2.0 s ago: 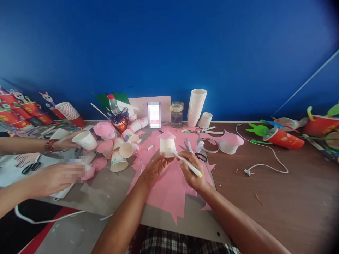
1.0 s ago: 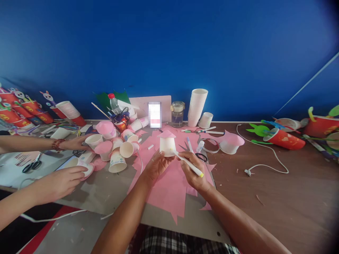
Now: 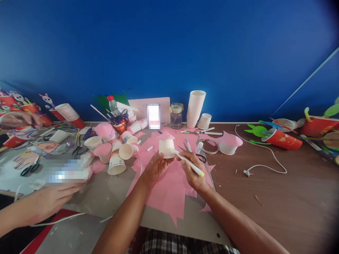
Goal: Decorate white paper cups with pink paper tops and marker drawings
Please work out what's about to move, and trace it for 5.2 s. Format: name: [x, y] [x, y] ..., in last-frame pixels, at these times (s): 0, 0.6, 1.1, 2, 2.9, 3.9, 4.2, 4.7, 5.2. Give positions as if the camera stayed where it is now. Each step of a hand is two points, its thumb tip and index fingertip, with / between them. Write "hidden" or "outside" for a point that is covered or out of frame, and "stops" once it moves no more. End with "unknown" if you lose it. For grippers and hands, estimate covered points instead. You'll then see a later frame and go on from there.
white paper cup with pink top: [167, 146] [167, 146] [166, 146] [166, 144] [163, 143] [163, 145] [169, 149] [178, 148] [175, 151]
white marker with yellow end: [189, 164] [189, 164] [191, 161] [182, 162] [183, 160] [185, 162] [187, 159] [191, 155] [189, 157]
left hand: [163, 152]/[168, 145] [163, 152]/[169, 147] [162, 151]/[169, 147] [161, 150]/[167, 146] [165, 150]/[159, 146] [168, 154]/[155, 146] [175, 160]/[162, 147] [165, 154]/[164, 150] [172, 160]/[175, 151]
right hand: [183, 160]/[179, 157] [182, 160]/[179, 157] [187, 159]/[184, 152] [176, 164]/[175, 151] [178, 161]/[176, 150] [178, 162]/[177, 152] [180, 157]/[182, 146] [181, 155]/[185, 146] [181, 156]/[180, 149]

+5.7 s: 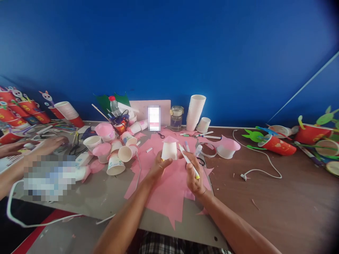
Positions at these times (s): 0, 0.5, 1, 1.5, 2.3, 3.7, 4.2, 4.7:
right hand: [189, 164]/[180, 156] [184, 162]/[180, 158] stops

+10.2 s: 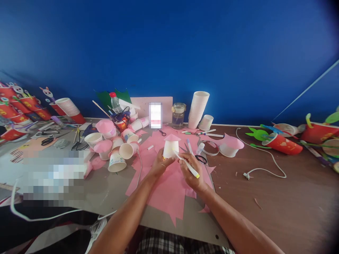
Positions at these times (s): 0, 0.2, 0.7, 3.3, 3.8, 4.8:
white marker with yellow end: [188, 165] [189, 164] [188, 164] [190, 160] [189, 158] [182, 167]
left hand: [175, 157]/[171, 149] [175, 157]/[171, 149] [175, 157]/[171, 149] [173, 155]/[170, 149] [170, 153]/[171, 150] [159, 146]/[168, 145]
right hand: [181, 161]/[179, 157] [183, 159]/[181, 156] [183, 159]/[181, 155] [185, 158]/[184, 152] [183, 158]/[182, 150] [176, 170]/[172, 156]

